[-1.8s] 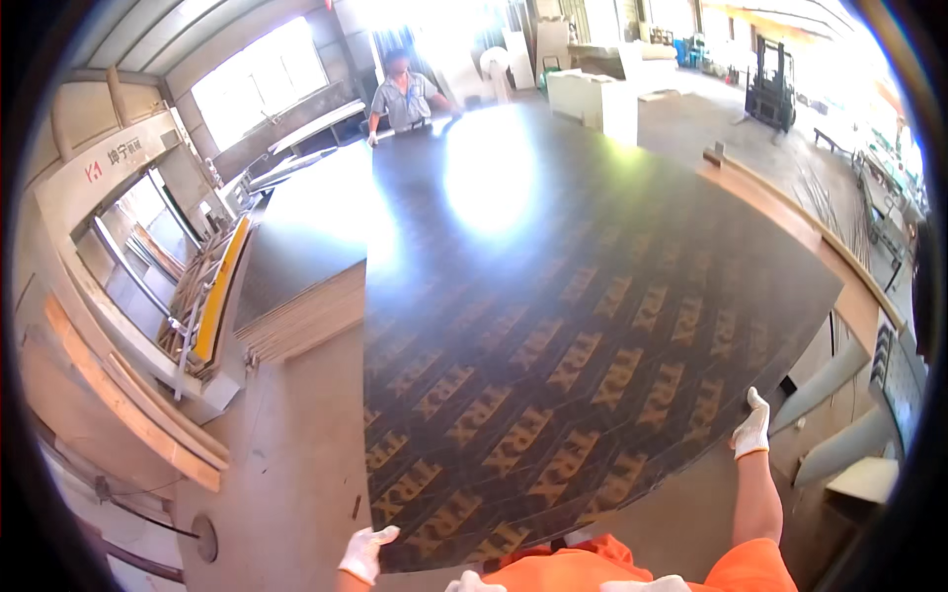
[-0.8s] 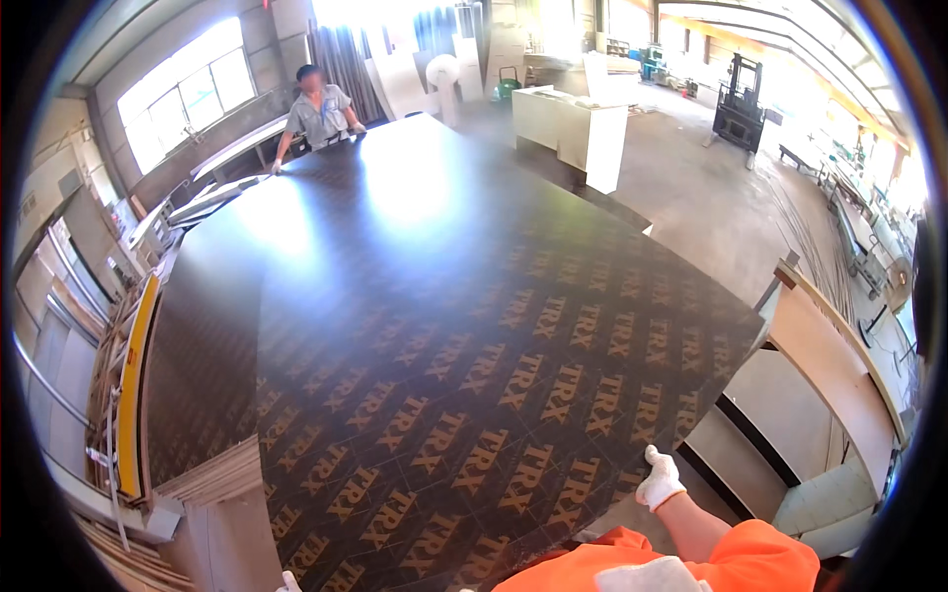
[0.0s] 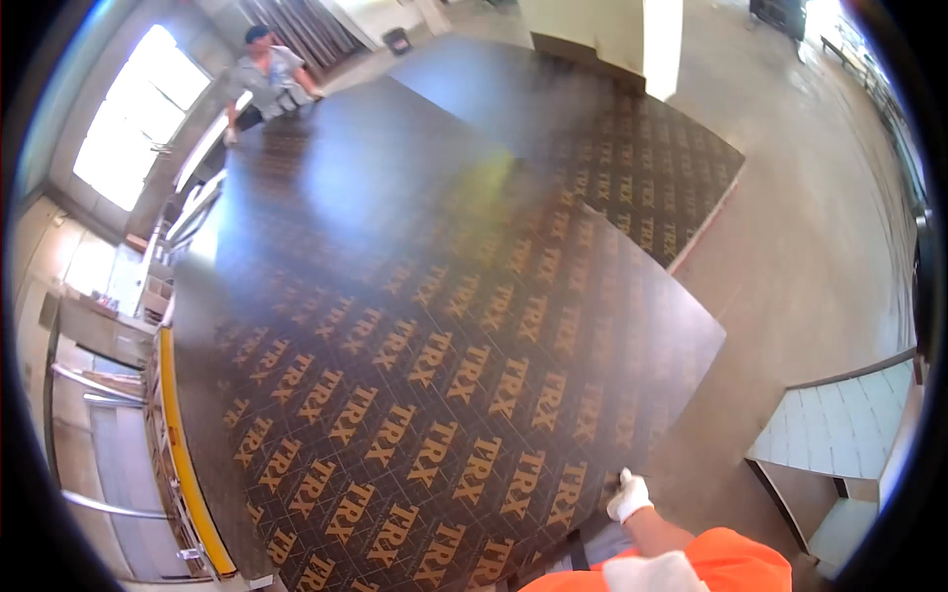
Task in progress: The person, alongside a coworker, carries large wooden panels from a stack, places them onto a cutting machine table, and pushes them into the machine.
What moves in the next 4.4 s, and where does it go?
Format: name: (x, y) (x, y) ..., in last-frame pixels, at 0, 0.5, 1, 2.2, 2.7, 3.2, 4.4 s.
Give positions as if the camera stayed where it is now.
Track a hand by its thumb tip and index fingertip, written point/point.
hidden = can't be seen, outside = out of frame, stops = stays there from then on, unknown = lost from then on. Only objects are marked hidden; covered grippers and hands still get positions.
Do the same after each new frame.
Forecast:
dark TRX-printed plywood panel: (407, 244) (351, 318) (292, 441) (295, 501) (239, 538) (134, 459) (134, 459)
left hand: outside outside (354, 581)/(348, 580) (370, 589)/(365, 579) outside outside unknown
right hand: (623, 471)/(614, 469) (542, 549)/(543, 546) (470, 560)/(513, 544) (440, 585)/(469, 553) outside/(471, 570) outside unknown

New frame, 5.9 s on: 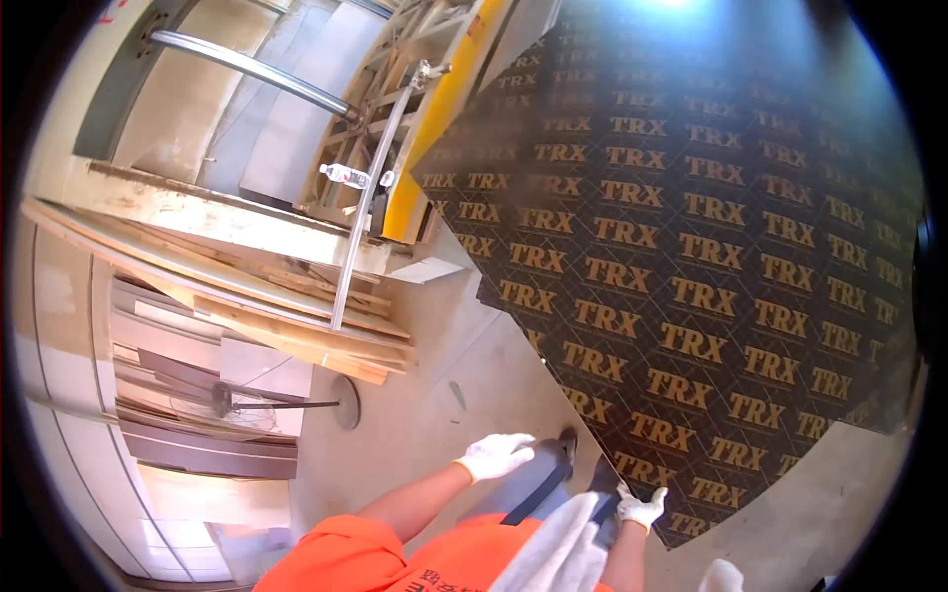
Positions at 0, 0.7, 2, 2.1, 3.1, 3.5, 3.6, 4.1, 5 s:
dark TRX-printed plywood panel: (689, 170) (621, 170) (711, 88) (718, 84) (769, 155) (771, 142) (777, 156) (759, 150) (704, 121)
left hand: (529, 454)/(525, 439) (499, 286)/(499, 309) (478, 277)/(496, 285) (479, 275)/(494, 282) (508, 237)/(521, 247) (503, 227)/(515, 236) (502, 218)/(514, 228) (507, 197)/(512, 222) (498, 159)/(507, 154)
right hand: (667, 485)/(653, 474) (655, 478)/(642, 466) (663, 432)/(660, 432) (662, 431)/(660, 426) (645, 424)/(642, 434) (632, 432)/(635, 427) (624, 435)/(628, 432) (617, 466)/(609, 468) (557, 293)/(569, 303)

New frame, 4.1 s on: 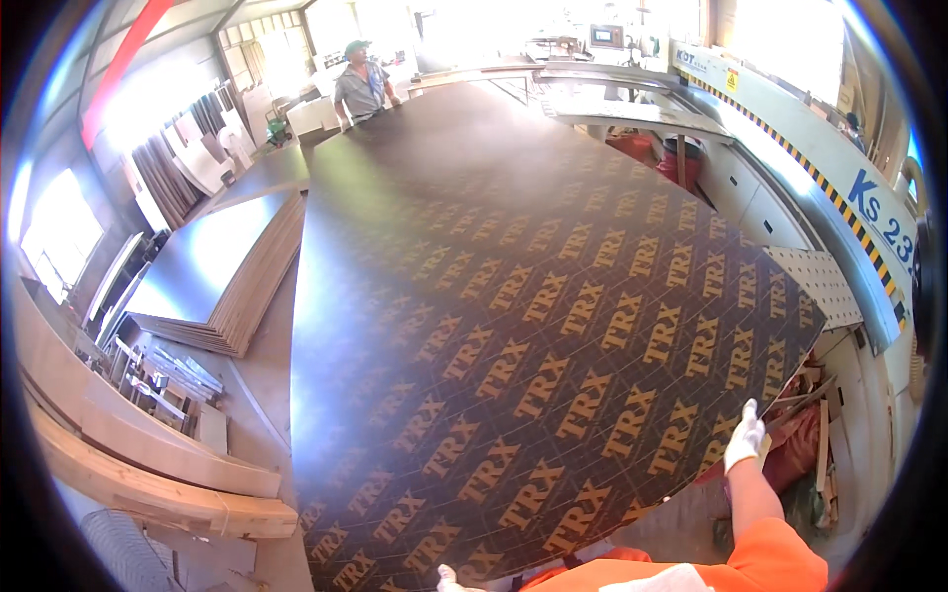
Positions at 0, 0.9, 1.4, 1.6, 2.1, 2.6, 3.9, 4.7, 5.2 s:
dark TRX-printed plywood panel: (496, 259) (464, 289) (461, 305) (473, 293) (560, 239) (539, 206) (598, 211) (584, 206) (585, 207)
left hand: (430, 570)/(467, 573) (389, 553)/(385, 540) (285, 485)/(270, 486) (345, 500)/(308, 479) (468, 478)/(451, 440) (482, 438)/(484, 392) unknown
right hand: (753, 399)/(749, 417) (602, 505)/(618, 487) (613, 492)/(630, 478) (622, 474)/(638, 465) (572, 431)/(594, 413) (558, 392)/(582, 372) (620, 336)/(639, 321) (614, 337)/(633, 321) (612, 337)/(633, 321)

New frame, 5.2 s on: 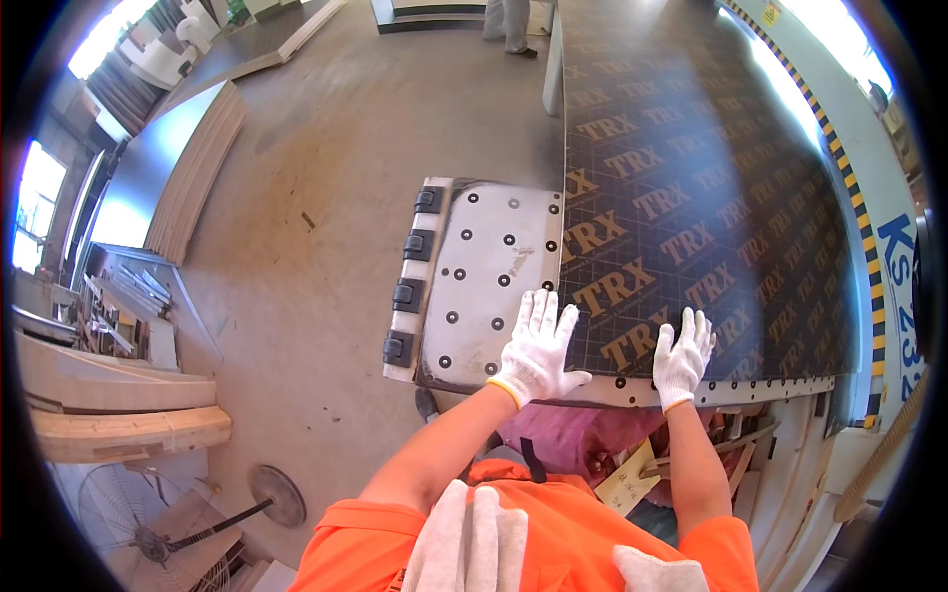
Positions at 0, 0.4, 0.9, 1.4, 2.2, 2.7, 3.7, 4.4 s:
dark TRX-printed plywood panel: (681, 155) (686, 157) (682, 157) (680, 157) (678, 165) (681, 168) (658, 129) (563, 12)
left hand: (582, 376)/(568, 305) (580, 375)/(569, 305) (581, 374)/(569, 305) (583, 374)/(570, 305) (581, 377)/(568, 307) (578, 379)/(567, 309) (451, 439)/(444, 400) (315, 442)/(325, 438)
right hand: (669, 328)/(692, 311) (668, 328)/(691, 312) (670, 327)/(691, 310) (670, 327)/(692, 310) (669, 330)/(691, 313) (667, 332)/(689, 314) (679, 310)/(698, 297) (593, 237)/(628, 229)

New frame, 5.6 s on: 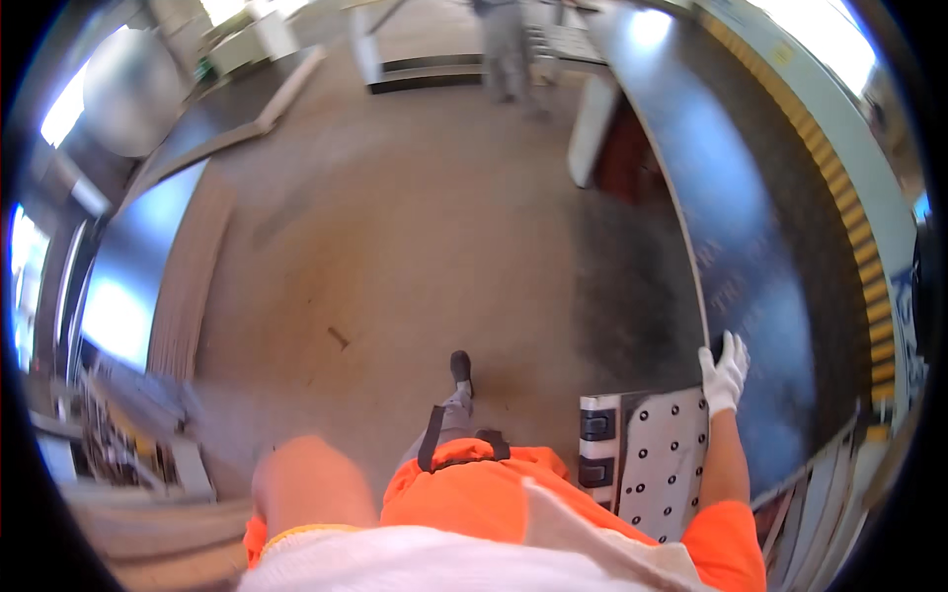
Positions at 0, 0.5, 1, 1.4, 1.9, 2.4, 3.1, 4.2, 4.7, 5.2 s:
dark TRX-printed plywood panel: (748, 215) (758, 211) (744, 206) (750, 204) (737, 197) (738, 210) (744, 200) (752, 214) (736, 189) (711, 131)
left hand: outside (631, 176)/(711, 192) (646, 65)/(698, 79) (656, 64)/(699, 81) (665, 75)/(710, 88) (645, 62)/(690, 67) (673, 88)/(710, 98) (645, 123)/(660, 117) (628, 156)/(659, 158) (539, 74)/(582, 61)
right hand: (709, 353)/(734, 336) (707, 369)/(735, 351) (708, 380)/(738, 357) (703, 376)/(735, 356) (706, 376)/(736, 354) (711, 379)/(738, 357) (699, 371)/(729, 352) (703, 375)/(735, 357) (705, 381)/(736, 359) (703, 374)/(730, 357)

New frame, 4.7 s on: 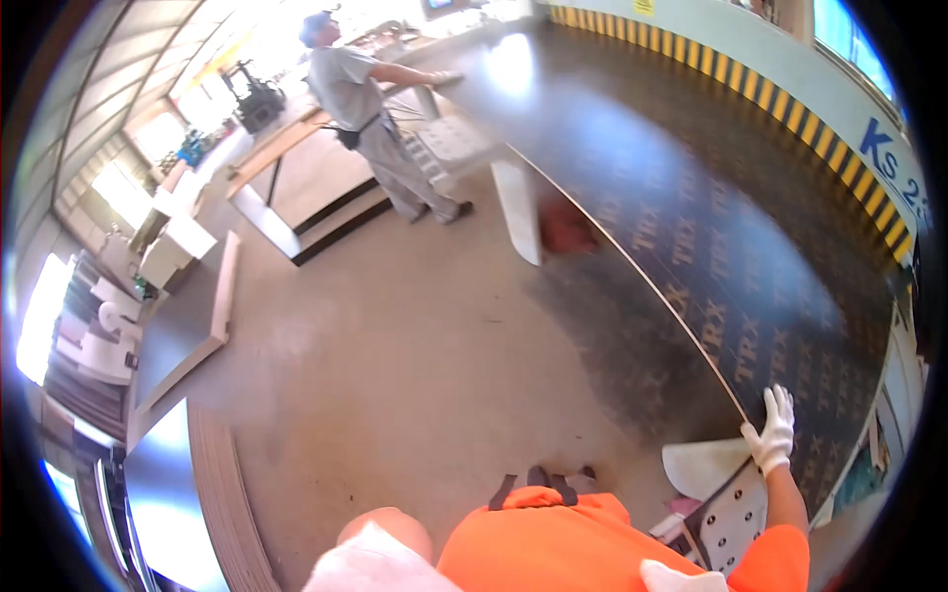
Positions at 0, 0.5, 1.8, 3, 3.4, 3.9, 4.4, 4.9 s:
dark TRX-printed plywood panel: (696, 207) (637, 154) (620, 125) (609, 91) (600, 92) (602, 98) (611, 115) (602, 76)
left hand: (593, 550)/(627, 527) (462, 557)/(494, 512) (573, 345)/(576, 328) (564, 175)/(562, 158) (568, 176)/(566, 158) (568, 176)/(568, 159) (524, 172)/(526, 150) (483, 163)/(481, 141)
right hand: (750, 429)/(771, 391) (745, 422)/(765, 387) (744, 425)/(766, 386) (643, 284)/(673, 282) (655, 290)/(683, 283) (653, 288)/(681, 277) (656, 284)/(679, 272) (621, 179)/(642, 168)

